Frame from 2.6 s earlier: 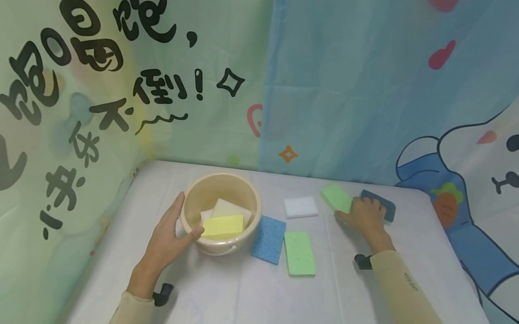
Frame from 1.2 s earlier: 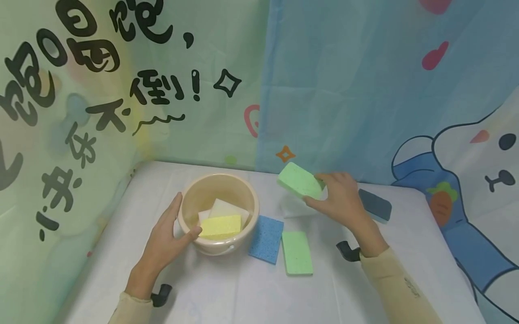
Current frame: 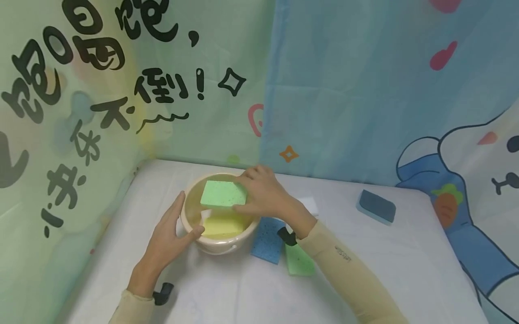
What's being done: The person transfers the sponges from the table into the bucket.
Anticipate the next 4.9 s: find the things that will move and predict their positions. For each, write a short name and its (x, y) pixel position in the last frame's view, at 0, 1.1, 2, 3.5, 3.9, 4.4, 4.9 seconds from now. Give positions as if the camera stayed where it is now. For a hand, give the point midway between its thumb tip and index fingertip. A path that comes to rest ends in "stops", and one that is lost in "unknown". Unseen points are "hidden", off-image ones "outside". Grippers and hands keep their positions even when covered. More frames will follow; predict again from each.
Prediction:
right hand: (252, 191) (254, 199) (312, 197) (325, 245) (318, 257) (317, 260) (322, 254)

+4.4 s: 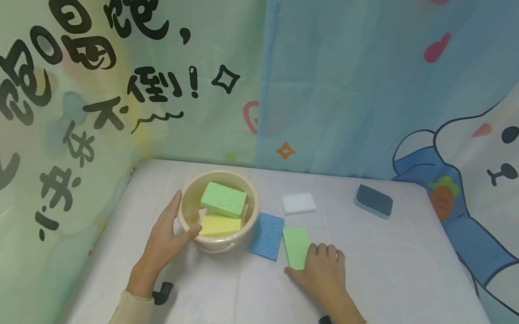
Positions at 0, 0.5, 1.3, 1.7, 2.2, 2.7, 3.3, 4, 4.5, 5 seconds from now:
light green sponge: (297, 248) (298, 246) (300, 241) (301, 230) (291, 205) (243, 208) (218, 219) stops
right hand: (315, 256) (320, 249) (322, 240) (324, 231) (314, 212) (271, 210) (247, 217) (242, 221) (245, 216) (276, 194)

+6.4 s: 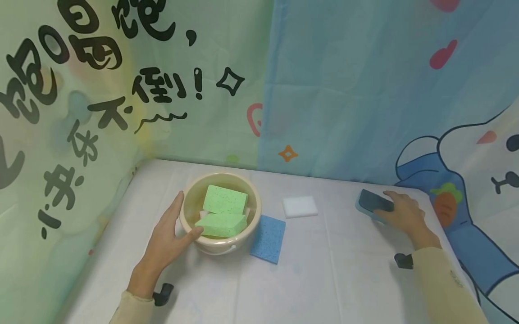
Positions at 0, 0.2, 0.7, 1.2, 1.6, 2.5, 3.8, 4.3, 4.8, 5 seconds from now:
dark blue scouring sponge: (375, 205) (376, 204) (375, 205) (362, 200) (332, 189) (245, 188) (211, 206) stops
right hand: (388, 199) (391, 204) (391, 206) (379, 200) (351, 190) (270, 186) (237, 208) (244, 204) (287, 187) (301, 190)

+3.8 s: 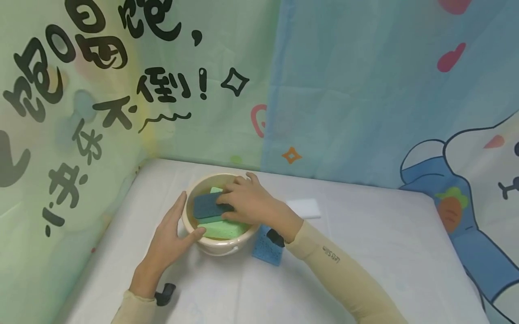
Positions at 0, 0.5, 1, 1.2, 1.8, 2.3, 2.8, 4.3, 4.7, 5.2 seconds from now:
white sponge: (304, 209) (304, 209) (304, 209) (304, 209) (304, 209) (302, 209) (300, 204) (294, 187) (275, 176) (227, 182)
right hand: (240, 208) (246, 205) (290, 189) (304, 192) (321, 207) (321, 207) (321, 200) (315, 186) (300, 177) (257, 181)

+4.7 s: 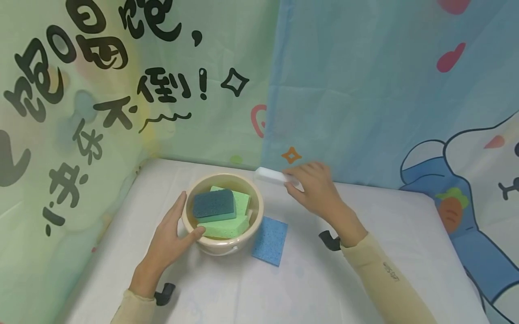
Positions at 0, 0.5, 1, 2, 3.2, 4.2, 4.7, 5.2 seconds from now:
white sponge: (274, 176) (227, 182) (223, 190) (227, 191) stops
light blue sponge: (270, 241) (270, 241) (270, 241) (270, 241) (270, 241) (271, 242) (279, 243) (302, 224)
right hand: (299, 178) (257, 181) (251, 192) (253, 194) (292, 216) (297, 229) (302, 232) (323, 219)

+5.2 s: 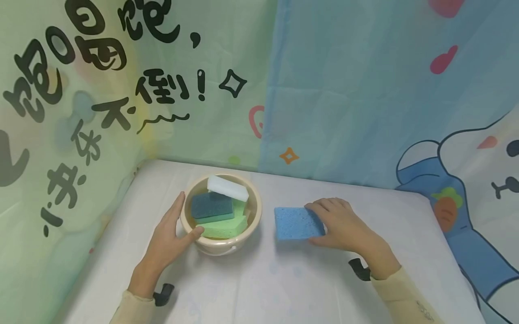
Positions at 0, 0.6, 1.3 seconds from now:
light blue sponge: (299, 223) (274, 208) (217, 210)
right hand: (321, 219) (299, 207) (250, 208)

